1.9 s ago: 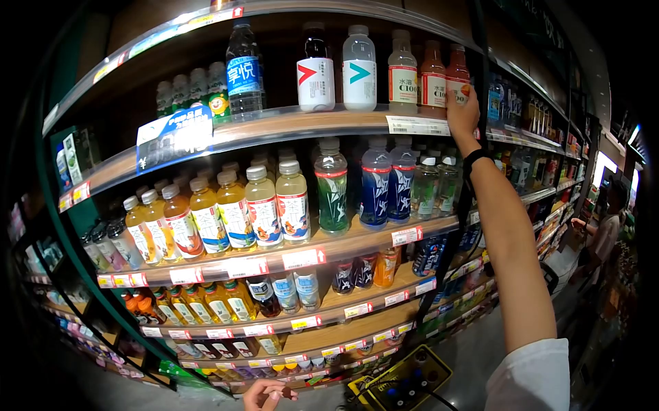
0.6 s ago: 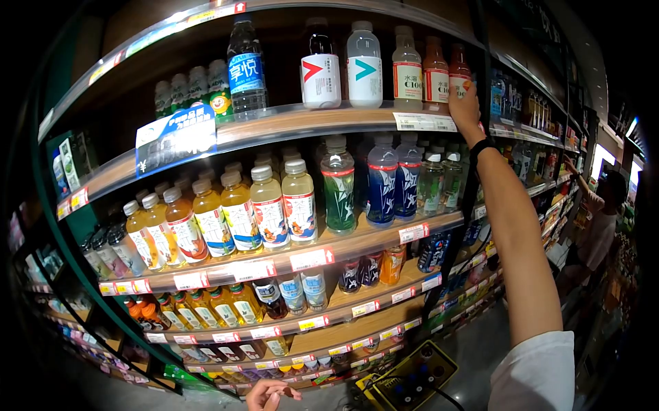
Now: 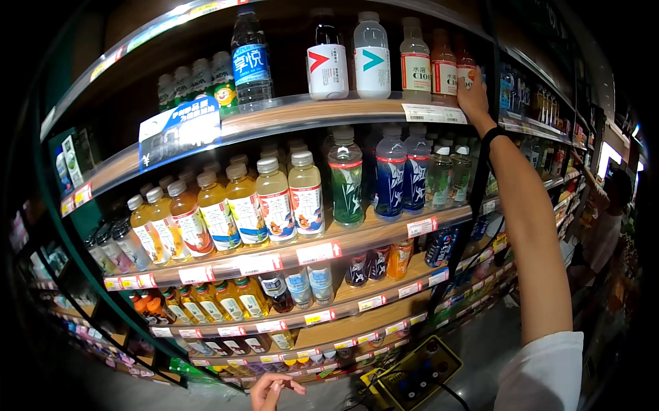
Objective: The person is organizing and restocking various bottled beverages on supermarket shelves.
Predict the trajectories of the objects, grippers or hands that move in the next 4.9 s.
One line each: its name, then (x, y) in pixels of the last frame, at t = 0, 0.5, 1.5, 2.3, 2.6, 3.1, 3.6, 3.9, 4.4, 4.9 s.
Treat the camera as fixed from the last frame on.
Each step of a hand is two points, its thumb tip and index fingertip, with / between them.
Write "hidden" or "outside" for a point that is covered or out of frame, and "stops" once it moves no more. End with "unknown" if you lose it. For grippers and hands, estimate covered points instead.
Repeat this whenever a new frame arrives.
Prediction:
pink C100 juice bottle: (466, 72) (472, 70) (377, 317) (451, 262) (526, 141) (477, 74) (474, 69) (470, 69) stops
left hand: (283, 383)/(292, 380) (254, 369)/(254, 360) (357, 357)/(349, 332) (379, 311)/(372, 290) (351, 306)/(347, 296) (316, 293)/(316, 285) (291, 289)/(296, 283) (296, 287)/(301, 281) (297, 291)/(301, 284) (302, 290)/(306, 283)
right hand: (459, 72)/(478, 64) (465, 60)/(482, 57) (368, 346)/(378, 317) (422, 278)/(429, 258) (501, 141)/(515, 129) (462, 77)/(475, 70) (462, 71)/(469, 69) (461, 77)/(470, 65) (462, 74)/(478, 67) (458, 70)/(480, 67)

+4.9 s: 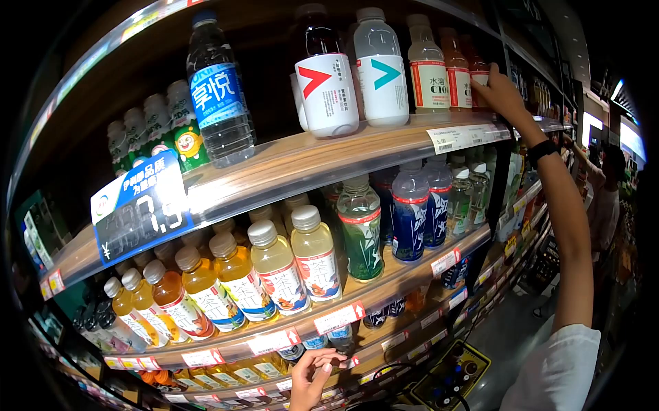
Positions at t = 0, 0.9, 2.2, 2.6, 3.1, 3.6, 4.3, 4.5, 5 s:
pink C100 juice bottle: (478, 75) (476, 76) (478, 89) stops
clear bottle with green label and white cap: (479, 193) (479, 193) (477, 193) (481, 192) (480, 278) (409, 352) (421, 350) (428, 349) (506, 231)
left hand: (327, 360)/(329, 350) (327, 355)/(332, 349) (360, 367)/(366, 363) (376, 374)/(380, 369) (414, 363)/(406, 347) (395, 363)/(401, 357) (411, 367)/(403, 353) (422, 365)/(406, 348) (388, 362)/(379, 352)
right hand: (468, 76)/(489, 69) (479, 81)/(487, 66) (474, 189)/(483, 165) (475, 196)/(486, 187) (498, 270)/(481, 264) (420, 365)/(414, 335) (434, 361)/(425, 338) (438, 361)/(430, 340) (491, 246)/(510, 224)

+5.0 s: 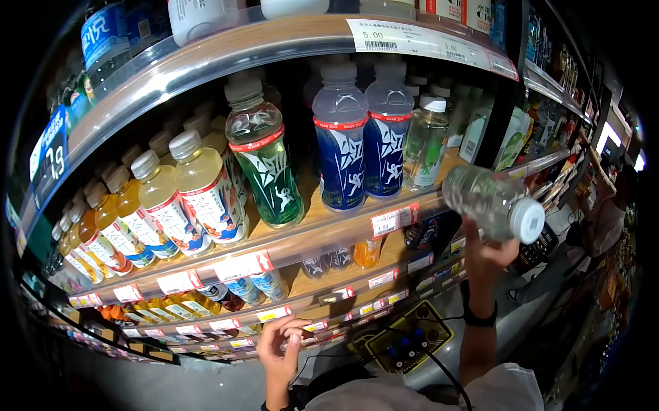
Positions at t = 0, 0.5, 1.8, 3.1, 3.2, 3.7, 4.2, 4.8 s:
clear bottle with green label and white cap: (489, 202) (468, 146) (460, 144) stops
dark blue sports drink bottle with light blue cap: hidden hidden (423, 231) (370, 305) (358, 326) (355, 321) (417, 249) (418, 229)
left hand: (298, 330)/(292, 315) (290, 329)/(284, 316) (276, 329)/(276, 319) (343, 344)/(326, 311) (356, 350)/(335, 311) (354, 353)/(345, 317) (303, 323)/(301, 316) (273, 331)/(272, 328)
right hand: (462, 216)/(496, 195) (453, 158)/(470, 141) (413, 223)/(446, 205) (384, 303)/(398, 274) (366, 329)/(374, 296) (355, 354)/(350, 312) (404, 257)/(426, 234) (404, 227)/(430, 211)

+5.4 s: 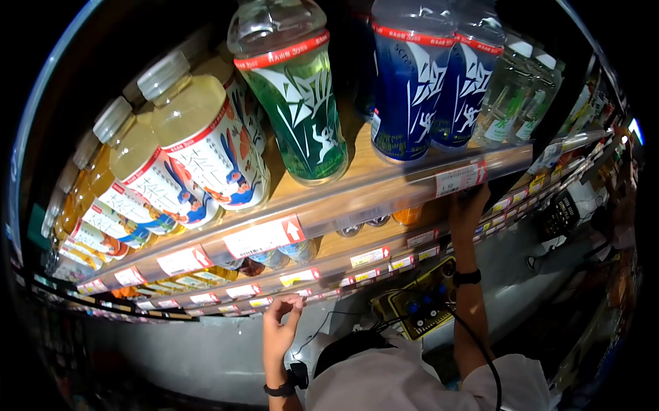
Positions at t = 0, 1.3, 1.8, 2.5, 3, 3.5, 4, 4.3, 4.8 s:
oolong tea bottle with light blue and white label: (298, 251) (298, 251) (291, 246) (287, 271) (225, 341) (226, 350) (233, 347) (260, 317) (286, 260)
left hand: (300, 300)/(299, 297) (209, 331)/(210, 330) (209, 344)/(205, 335) (204, 357)/(197, 345) (233, 374)/(212, 338) (233, 384)/(225, 357) (239, 377)/(226, 352) (221, 368)/(207, 350) (212, 365)/(201, 347)
right hand: (452, 185)/(482, 171) (385, 231)/(418, 216) (272, 243)/(291, 220) (273, 276)/(276, 255) (213, 360)/(215, 322) (209, 368)/(210, 332) (216, 375)/(214, 339) (242, 331)/(258, 301) (270, 270)/(289, 243)

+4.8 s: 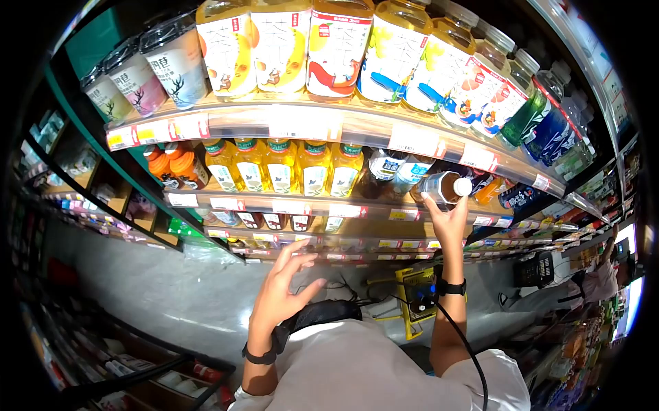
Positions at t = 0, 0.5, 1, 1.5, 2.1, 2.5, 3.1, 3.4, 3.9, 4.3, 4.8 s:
yellow tea bottle with green neck band: (335, 223) (335, 223) (335, 223) (335, 223) (330, 225) (330, 232) (322, 225) (323, 223) (332, 240) (361, 242) (416, 264)
left hand: (321, 280)/(316, 255) (294, 271)/(293, 253) (297, 267)/(294, 251) (267, 266)/(262, 252) (241, 291)/(237, 281) (244, 295)/(238, 283) (256, 289)/(251, 280) (263, 283)/(259, 275) (296, 267)/(292, 258) (346, 268)/(333, 245) (416, 290)/(412, 262)
right hand: (425, 192)/(449, 176) (427, 178)/(446, 162) (423, 175)/(435, 170) (388, 222)/(394, 216) (326, 212)/(333, 198) (324, 242)/(335, 216) (312, 230)/(320, 212) (310, 226)/(320, 217) (326, 246)/(329, 221) (361, 256)/(356, 229) (429, 260)/(420, 234)

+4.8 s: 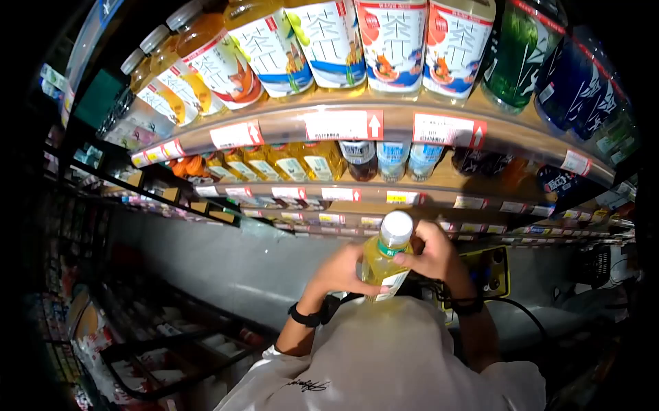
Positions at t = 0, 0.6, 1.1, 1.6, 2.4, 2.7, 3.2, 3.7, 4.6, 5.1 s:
yellow tea bottle with green neck band: (386, 259) (396, 261) (393, 262) (391, 262) (353, 260) (365, 249) (360, 248) (343, 216) (348, 204) hidden
left hand: (383, 288)/(388, 256) (390, 280)/(397, 251) (392, 273)/(399, 251) (393, 274)/(392, 238) (338, 246)/(370, 240) (370, 276)/(361, 235) (356, 260)/(341, 231) (306, 272)/(304, 266) (304, 261)/(297, 245) (241, 227)/(271, 201)
right hand: (388, 260)/(390, 226) (401, 266)/(393, 234) (398, 254)/(392, 243) (395, 255)/(392, 247) (381, 260)/(380, 244) (371, 271)/(378, 244) (355, 263)/(363, 226) (348, 231)/(347, 202) (350, 204)/(353, 200) (412, 244)/(415, 230)

